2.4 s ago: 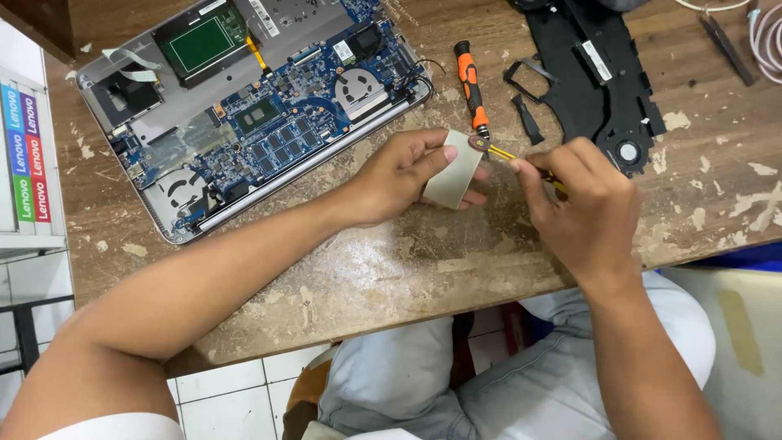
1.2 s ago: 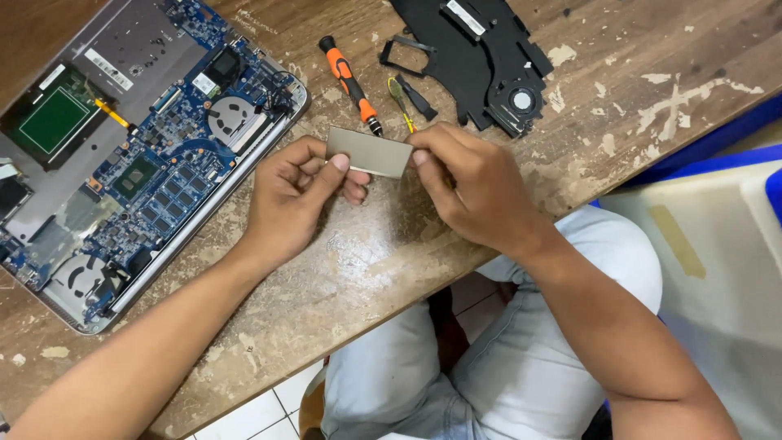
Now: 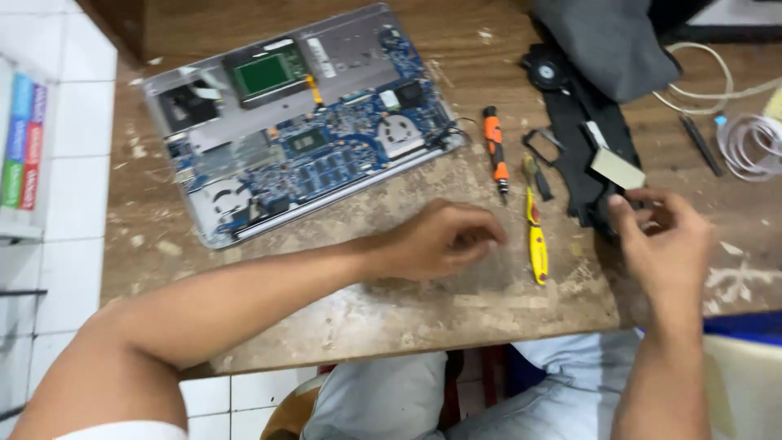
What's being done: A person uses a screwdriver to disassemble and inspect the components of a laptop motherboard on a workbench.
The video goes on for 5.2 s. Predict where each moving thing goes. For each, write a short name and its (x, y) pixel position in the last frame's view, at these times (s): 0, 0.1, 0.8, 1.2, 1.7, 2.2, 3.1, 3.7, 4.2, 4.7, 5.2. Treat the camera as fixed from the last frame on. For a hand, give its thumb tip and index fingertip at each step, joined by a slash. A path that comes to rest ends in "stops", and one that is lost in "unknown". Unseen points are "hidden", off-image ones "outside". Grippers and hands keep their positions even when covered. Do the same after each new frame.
orange and black screwdriver: (496, 150) (496, 150) (496, 150) (489, 159) (501, 122) (390, 180) (429, 243) (424, 253) (415, 286) (441, 250) (441, 241)
open laptop chassis with blue motherboard: (301, 123) (301, 123) (319, 120) (309, 135) (312, 164) (324, 169) (329, 159) (338, 165) stops
left hand: (494, 250)/(504, 248) (489, 256)/(502, 257) (391, 200)/(353, 103) (370, 214)/(347, 126) (349, 269)/(333, 172) (324, 266)/(346, 193) (323, 277)/(352, 243) (329, 281)/(356, 242) (330, 279)/(356, 244) stops
right hand: (619, 199)/(629, 199) (618, 201)/(627, 199) (543, 205)/(535, 201) (476, 194)/(496, 168) (476, 164)/(500, 112) (347, 216)/(370, 180) (387, 237)/(422, 224) (382, 242)/(418, 238) (376, 266)/(410, 277) (393, 242)/(439, 239) (393, 242)/(430, 230)

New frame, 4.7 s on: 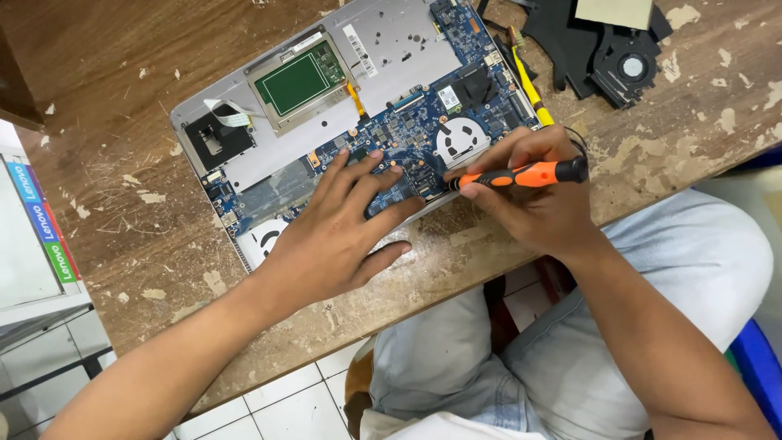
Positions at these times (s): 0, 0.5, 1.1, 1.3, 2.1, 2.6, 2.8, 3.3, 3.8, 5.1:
orange and black screwdriver: (517, 176) (513, 167) (519, 160) (520, 162) (483, 155) (410, 186) (407, 188) (407, 185) (406, 182) (423, 122)
open laptop chassis with blue motherboard: (358, 128) (358, 128) (358, 128) (349, 128) (358, 122) (363, 122) (335, 76) stops
left hand: (410, 248)/(419, 204) (409, 248)/(420, 208) (407, 248)/(405, 208) (391, 236)/(393, 196) (343, 226)/(349, 196) (342, 250)/(340, 241) (344, 258)/(342, 243) (345, 255)/(346, 243) (349, 258)/(348, 247) (354, 217)/(348, 213)
right hand: (465, 187)/(518, 166) (466, 187)/(504, 160) (473, 179)/(516, 153) (475, 179)/(519, 154) (442, 176)/(485, 141) (379, 202)/(401, 177) (371, 210)/(396, 182) (373, 208)/(396, 181) (372, 212)/(391, 184) (409, 144)/(408, 140)

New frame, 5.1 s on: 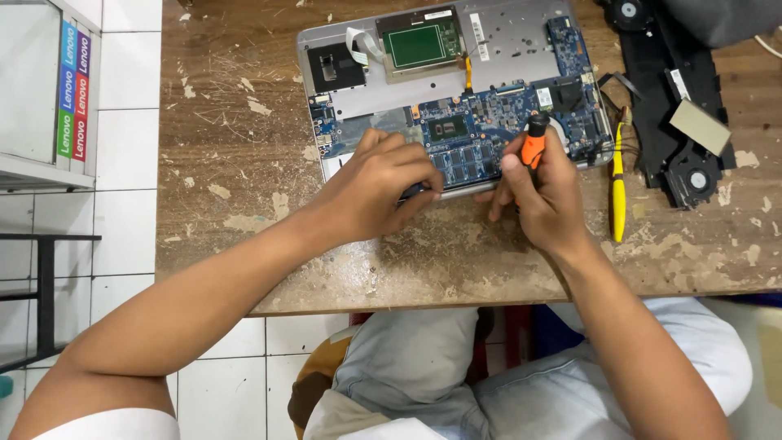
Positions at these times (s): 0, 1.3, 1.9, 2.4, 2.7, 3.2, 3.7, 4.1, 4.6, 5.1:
yellow toothbrush: (618, 176) (640, 170) (689, 142) (540, 202) (528, 190) (507, 190) (495, 192) (493, 187) (493, 190) (504, 182)
orange and black screwdriver: (532, 147) (541, 160) stops
left hand: (431, 201)/(431, 194) (456, 171)/(457, 165) (448, 182)/(448, 163) (444, 185)/(454, 159) (440, 180)/(451, 170) (440, 172)/(438, 171) (432, 175)/(438, 171) (420, 173)/(440, 171) stops
right hand: (511, 160)/(507, 157) (594, 179)/(626, 183) (676, 180)/(701, 152) (534, 206)/(515, 184) (505, 199)/(518, 149) (500, 192)/(492, 184) (492, 195)/(492, 194) (492, 191)/(489, 190) (490, 193)/(484, 191) (504, 190)/(497, 190)

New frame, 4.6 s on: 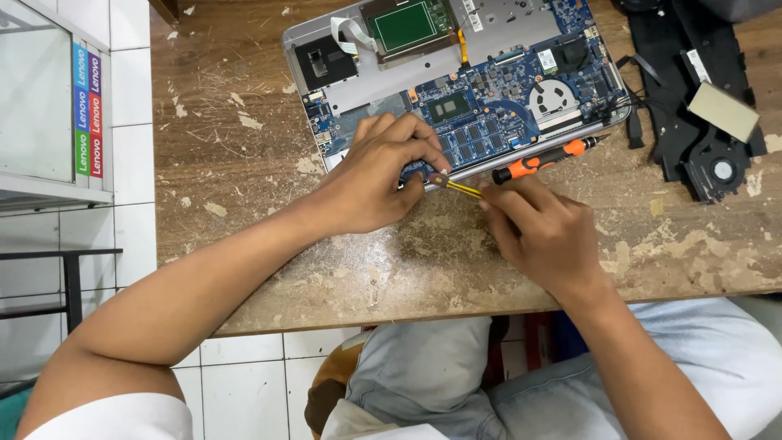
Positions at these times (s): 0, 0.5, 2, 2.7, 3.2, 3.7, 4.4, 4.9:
yellow toothbrush: (491, 198) (502, 189) (494, 195) (515, 181) (500, 187) (500, 186) (500, 187) (516, 178)
left hand: (415, 180)/(438, 176) (417, 181)/(438, 175) (418, 181)/(439, 176) (433, 184)/(440, 174) (438, 183)/(440, 160) (437, 185)/(446, 137) stops
right hand: (492, 197)/(485, 195) (506, 194)/(499, 194) (498, 195)/(490, 199) (516, 182)/(504, 171) (501, 189)/(483, 193) (502, 185)/(482, 190) (501, 188)/(480, 192) (511, 176)/(490, 176)

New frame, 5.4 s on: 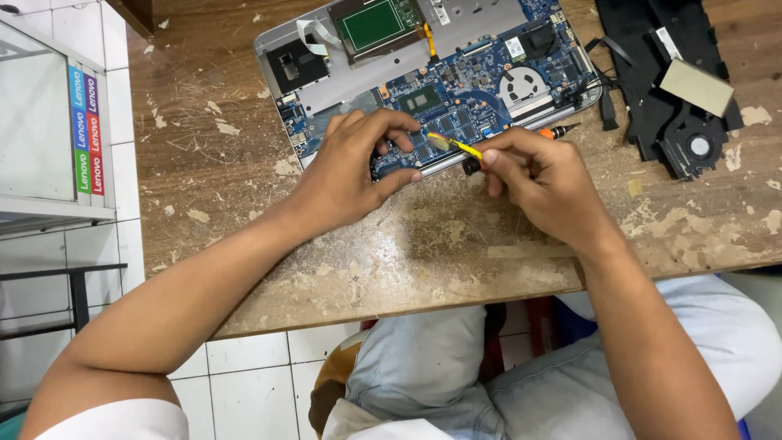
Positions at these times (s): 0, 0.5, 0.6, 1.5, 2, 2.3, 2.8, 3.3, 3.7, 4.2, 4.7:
yellow toothbrush: (490, 159) (481, 166) (477, 172) (476, 179) (484, 169) (478, 179) (483, 172) (474, 176) (474, 178) (477, 173) (477, 172)
right hand: (485, 159)/(466, 159) (479, 169)/(460, 168) (476, 176)/(458, 177) (473, 181)/(456, 181) (480, 170)/(462, 170) (475, 182)/(458, 182) (478, 173)/(461, 178) (473, 181)/(454, 181) (472, 182)/(457, 182) (477, 178)/(460, 181) (478, 173)/(460, 175)

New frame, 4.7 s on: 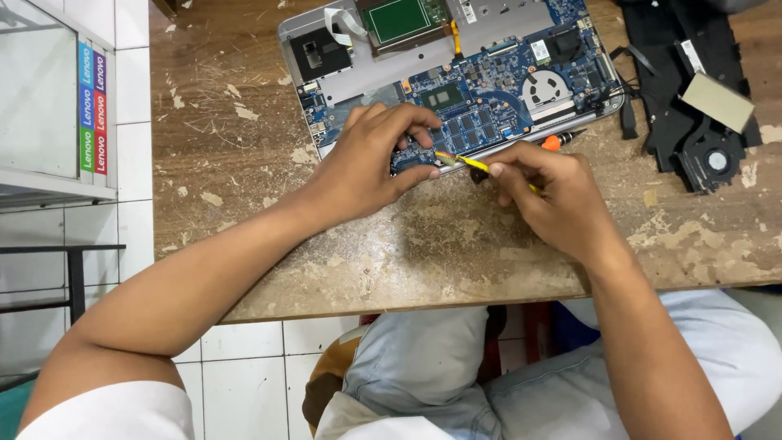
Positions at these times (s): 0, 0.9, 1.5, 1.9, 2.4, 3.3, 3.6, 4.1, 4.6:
right hand: (497, 173)/(479, 173) (491, 169)/(477, 159) (482, 181)/(479, 174) (488, 173)/(488, 168) (482, 167)/(478, 165) (485, 165)/(477, 163) (488, 164)/(479, 164) (484, 168)/(476, 166) (480, 167)/(474, 166)

